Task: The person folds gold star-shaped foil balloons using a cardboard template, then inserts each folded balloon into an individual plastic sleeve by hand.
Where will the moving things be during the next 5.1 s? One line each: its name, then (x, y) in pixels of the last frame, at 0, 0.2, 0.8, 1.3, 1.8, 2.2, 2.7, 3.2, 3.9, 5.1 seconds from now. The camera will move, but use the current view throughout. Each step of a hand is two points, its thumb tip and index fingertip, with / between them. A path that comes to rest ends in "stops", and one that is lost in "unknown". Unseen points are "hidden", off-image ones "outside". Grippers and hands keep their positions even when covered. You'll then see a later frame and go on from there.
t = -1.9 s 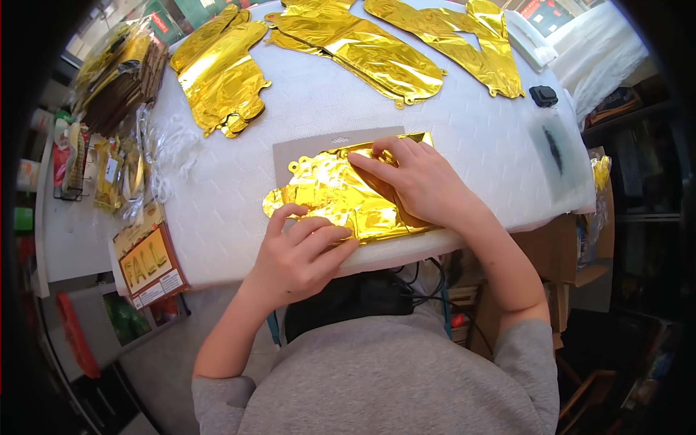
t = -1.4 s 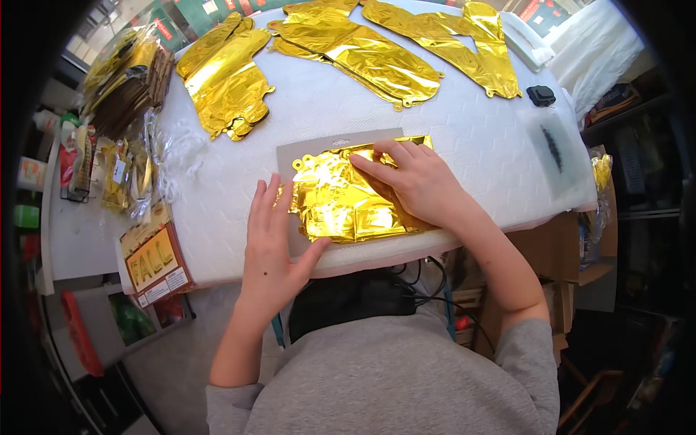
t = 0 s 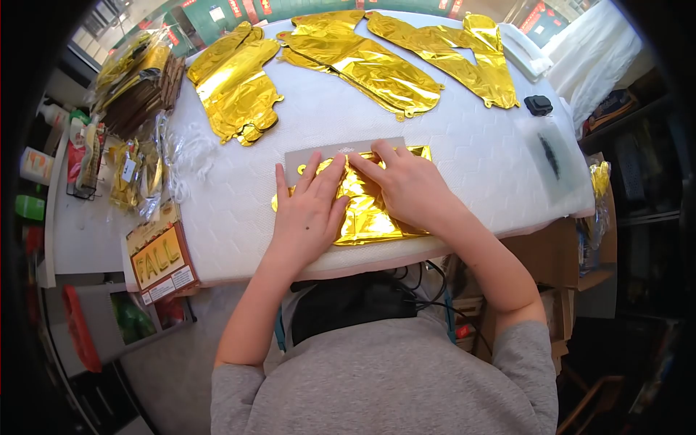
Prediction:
folded gold foil balloons: (362, 202) (356, 200) (346, 201) (347, 201) (393, 220) (369, 208) stops
printed FALL card: (159, 258) (159, 258) (155, 260) (139, 306) (323, 220) (302, 217) (299, 206) (303, 198) (311, 204) (302, 212)
left hand: (344, 199)/(338, 156) (319, 197)/(299, 157) (197, 295)/(182, 266) (152, 337)/(148, 349) (249, 270)/(280, 257) (331, 230)/(332, 188) (328, 253)/(328, 180) (304, 257)/(340, 206) (341, 261)/(347, 205) (335, 228)/(317, 133)
right hand: (369, 186)/(355, 158) (368, 185)/(354, 158) (372, 184)/(350, 155) (375, 184)/(353, 155) (384, 191)/(385, 177) (380, 187)/(370, 167) (376, 184)/(357, 157) (381, 186)/(356, 157) (378, 186)/(354, 156) (371, 186)/(354, 166)

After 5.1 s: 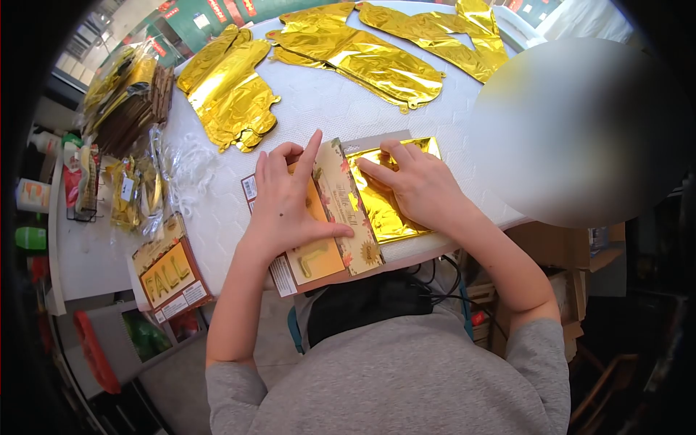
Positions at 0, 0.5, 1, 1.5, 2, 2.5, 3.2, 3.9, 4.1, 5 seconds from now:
folded gold foil balloons: (381, 203) (384, 201) (385, 199) (382, 202) (387, 197) (403, 186) (391, 188) (310, 215) (305, 209) (388, 197)
printed FALL card: (313, 217) (317, 213) (320, 214) (312, 215) (312, 217) (312, 215) (313, 216) (301, 248) (300, 250) (315, 215)
left hand: (348, 230)/(320, 134) (350, 213)/(349, 158) (353, 215)/(353, 157) (347, 217)/(351, 159) (348, 217)/(351, 160) (349, 216)/(350, 160) (348, 216)/(337, 144) (323, 183)/(339, 157) (315, 176)/(340, 154) (345, 218)/(336, 159)
right hand: (380, 184)/(362, 164) (380, 183)/(360, 163) (380, 183)/(360, 160) (380, 182)/(364, 163) (398, 172)/(380, 146) (425, 170)/(446, 166) (401, 180)/(413, 156) (301, 244)/(332, 169) (313, 246)/(339, 175) (391, 212)/(414, 174)

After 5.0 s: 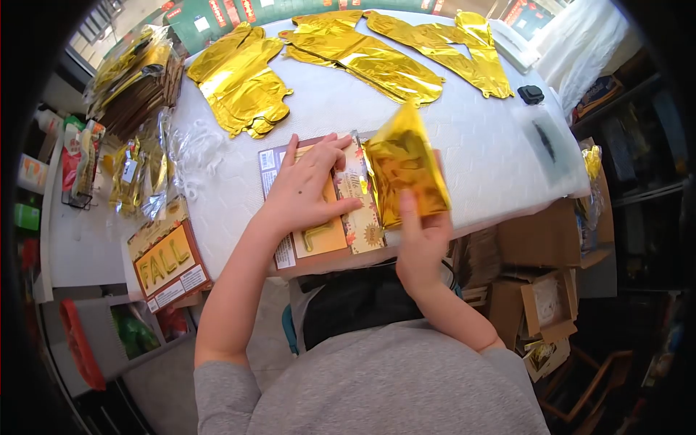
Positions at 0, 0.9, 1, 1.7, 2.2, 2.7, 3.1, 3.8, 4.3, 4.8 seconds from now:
folded gold foil balloons: (403, 172) (409, 179) (409, 179) (409, 179) (409, 179) (409, 179) (409, 179) (346, 181) (347, 179) (351, 188)
printed FALL card: (323, 201) (322, 200) (322, 201) (284, 208) (281, 217) (453, 133) (420, 186) (418, 181) stops
left hand: (352, 204)/(346, 148) (355, 203)/(341, 164) (354, 204)/(343, 160) (270, 182)/(206, 118) (271, 380)/(235, 393) (300, 261)/(295, 246) (298, 192)/(285, 164) (305, 189)/(292, 184) (314, 175)/(299, 179) (335, 188)/(312, 174)
right hand: (401, 193)/(421, 161) (448, 221)/(509, 199) (428, 235)/(470, 205) (337, 272)/(317, 246) (309, 277)/(294, 255) (463, 198)/(483, 194) (428, 251)/(433, 220) (413, 213)/(402, 176) stops

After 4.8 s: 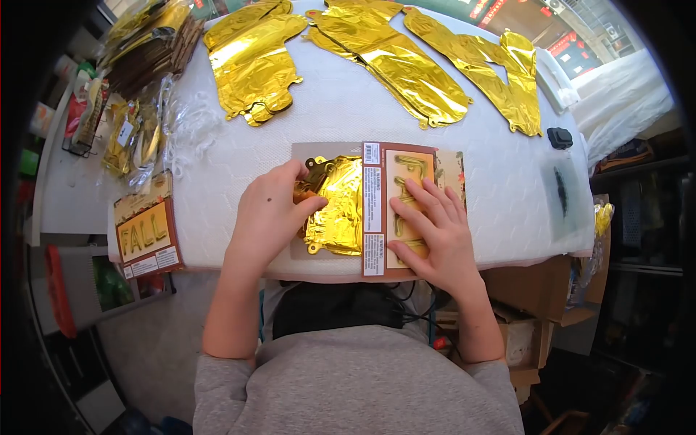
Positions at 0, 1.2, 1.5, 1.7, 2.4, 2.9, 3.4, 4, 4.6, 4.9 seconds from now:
folded gold foil balloons: (336, 206) (351, 189) (332, 204) (332, 205) (337, 200) (350, 202) (391, 203) (405, 206) (409, 208) (410, 209)
left hand: (321, 199)/(301, 177) (370, 193)/(354, 154) (293, 156)/(292, 118) (286, 207)/(290, 182) (319, 206)/(302, 162) (346, 199)/(315, 150) (352, 210)/(370, 191) (388, 217)/(385, 171) (391, 216)/(390, 167) (391, 217)/(392, 168)
right hand: (394, 243)/(396, 201) (393, 244)/(396, 201) (394, 244)/(396, 202) (394, 244)/(396, 202) (393, 243)/(396, 202) (394, 243)/(395, 201) (403, 244)/(409, 215) (415, 239)/(416, 222) (441, 246)/(458, 210) (449, 272)/(438, 241)

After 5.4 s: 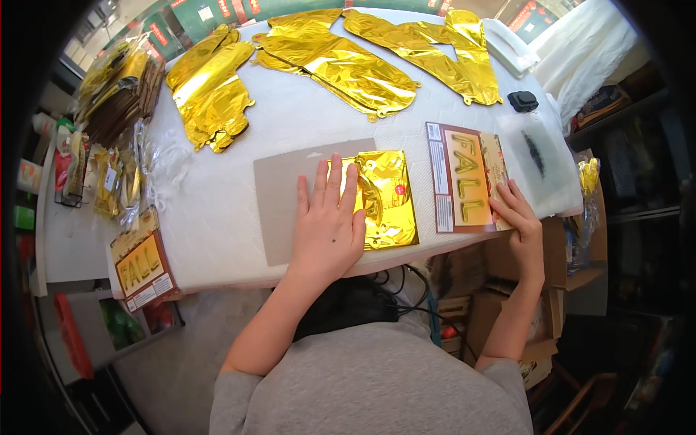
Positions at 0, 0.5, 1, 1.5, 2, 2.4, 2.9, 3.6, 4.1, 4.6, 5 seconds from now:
folded gold foil balloons: (380, 200) (368, 201) (362, 203) (357, 230) (376, 222) (406, 222) (369, 252) (375, 240) (370, 248) (395, 261) (435, 242)
grey cardboard backing: (283, 203) (283, 203) (283, 203) (283, 203) (283, 203) (283, 203) (283, 203) (283, 203) (283, 203) (283, 203) (317, 204)
left hand: (360, 213)/(348, 166) (369, 216)/(349, 166) (359, 216)/(341, 159) (345, 270)/(367, 251) (370, 267)/(390, 248) (393, 251)/(408, 197) (350, 236)/(361, 225) (325, 227)/(334, 210) (312, 217)/(328, 218) (325, 240)/(336, 233) (286, 246)/(290, 221)
right hand: (517, 224)/(494, 195) (385, 209)/(377, 162) (364, 214)/(360, 169) (375, 244)/(358, 202) (401, 261)/(397, 234) (441, 233)/(444, 219) (404, 234)/(388, 211) (411, 230)/(401, 212) (406, 238)/(391, 222) (437, 232)/(423, 231) (474, 219)/(460, 216)

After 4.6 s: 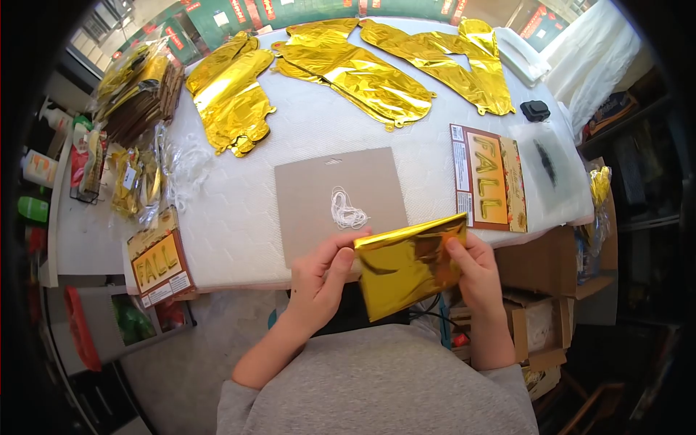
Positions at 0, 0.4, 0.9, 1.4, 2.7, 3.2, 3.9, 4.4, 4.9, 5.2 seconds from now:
folded gold foil balloons: (410, 265) (449, 248) (346, 204) (343, 212) (336, 221) (333, 234) (335, 237) (325, 251) (314, 270) (311, 282)
grey cardboard backing: (339, 207) (335, 210) (293, 179) (293, 179) (325, 182) (318, 190) (332, 189) (321, 201) (307, 222) (304, 232)
clear plastic sleeve: hidden hidden hidden (547, 165) (547, 165) (547, 165) (551, 168) (552, 158) (379, 171) (379, 189)
left hand: (344, 244)/(355, 237) (305, 250)/(309, 225) (333, 236)/(303, 187) (343, 235)/(314, 184) (338, 251)/(315, 194) (362, 281)/(328, 204) (350, 274)/(324, 207) (342, 288)/(319, 222) (330, 311)/(314, 243) (325, 316)/(313, 255)
right hand: (451, 239)/(437, 237) (486, 227)/(473, 223) (359, 180)/(353, 184) (368, 181)/(378, 159) (346, 217)/(341, 180) (347, 220)/(346, 183) (542, 182)/(550, 183) (549, 174)/(545, 188) (405, 215)/(387, 194) (390, 239)/(370, 213)

